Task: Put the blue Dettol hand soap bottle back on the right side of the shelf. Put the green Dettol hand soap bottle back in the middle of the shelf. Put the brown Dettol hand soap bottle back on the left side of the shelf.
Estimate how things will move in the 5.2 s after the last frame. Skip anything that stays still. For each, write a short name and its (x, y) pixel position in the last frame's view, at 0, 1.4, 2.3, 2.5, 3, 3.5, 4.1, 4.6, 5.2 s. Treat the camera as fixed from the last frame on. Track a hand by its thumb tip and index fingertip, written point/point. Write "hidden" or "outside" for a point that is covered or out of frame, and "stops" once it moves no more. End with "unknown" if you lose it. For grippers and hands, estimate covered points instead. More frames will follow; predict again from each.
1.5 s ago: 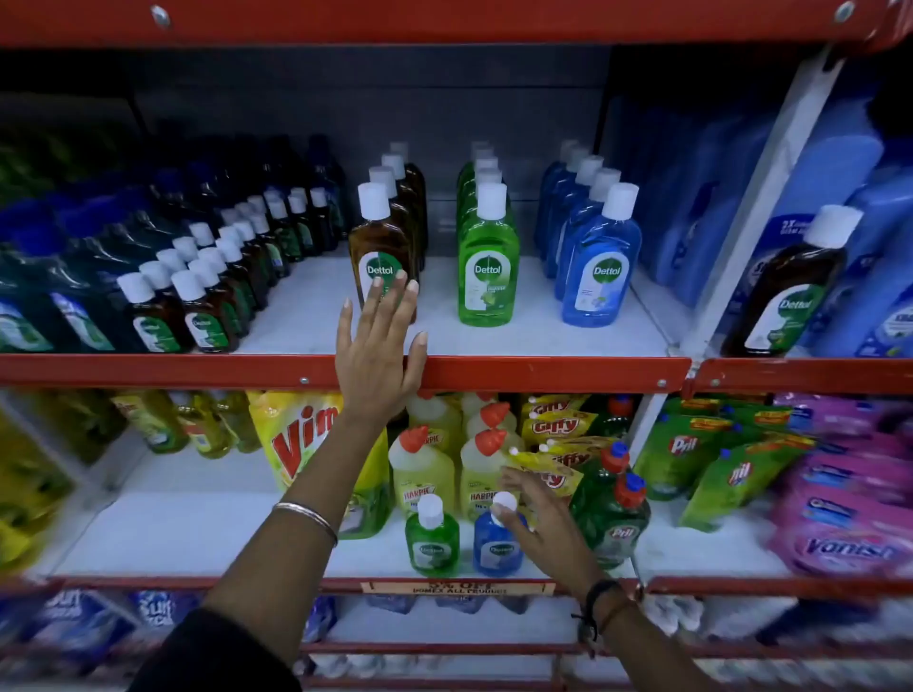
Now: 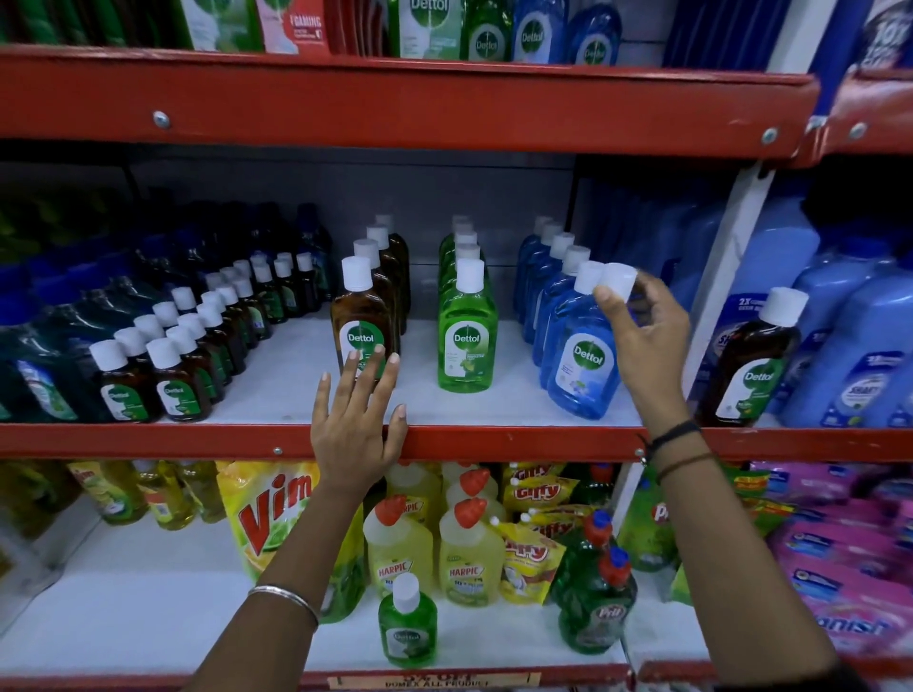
green Dettol bottle: (408, 625) (404, 628) (471, 365) (465, 354) stops
brown Dettol bottle: (749, 368) (749, 368) (749, 368) (749, 368) (749, 368) (749, 368) (750, 356) (517, 359) (337, 363)
left hand: (398, 397)/(387, 351) (360, 402)/(352, 358) (359, 403)/(352, 360) (359, 402)/(351, 359) (361, 402)/(353, 359) (359, 402)/(350, 364) (358, 404)/(348, 367) (304, 397)/(296, 356) (282, 399)/(277, 352)
right hand: (598, 288)/(611, 275) (389, 614)/(391, 574) (485, 287)/(494, 263) (468, 292)/(478, 272) (491, 302)/(505, 278) (767, 291)/(818, 274) (758, 292)/(798, 280) (519, 245)/(564, 234) (313, 289)/(349, 279)

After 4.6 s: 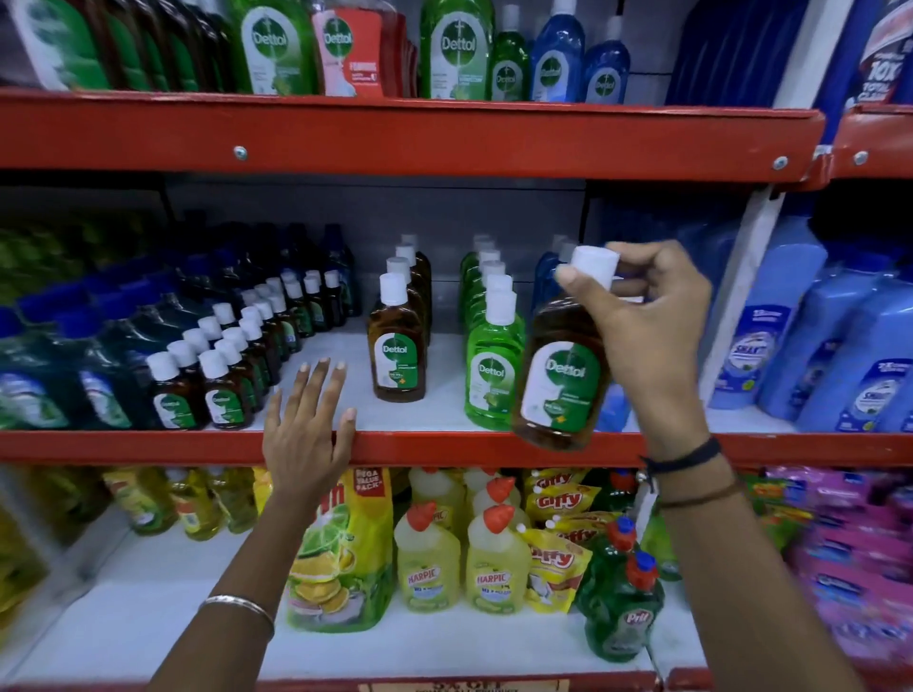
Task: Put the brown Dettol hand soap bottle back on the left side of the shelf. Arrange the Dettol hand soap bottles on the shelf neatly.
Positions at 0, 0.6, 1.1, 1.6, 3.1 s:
brown Dettol bottle: (564, 364) (383, 372) (385, 372) (387, 370) (399, 370)
left hand: (347, 405)/(338, 367) (326, 407)/(321, 362) (342, 376)/(337, 339) (351, 368)/(358, 334) (476, 356)/(478, 332)
right hand: (565, 262)/(605, 251) (362, 303)/(394, 294) (414, 354)/(430, 338) (424, 360)/(416, 386) (567, 361)/(540, 338)

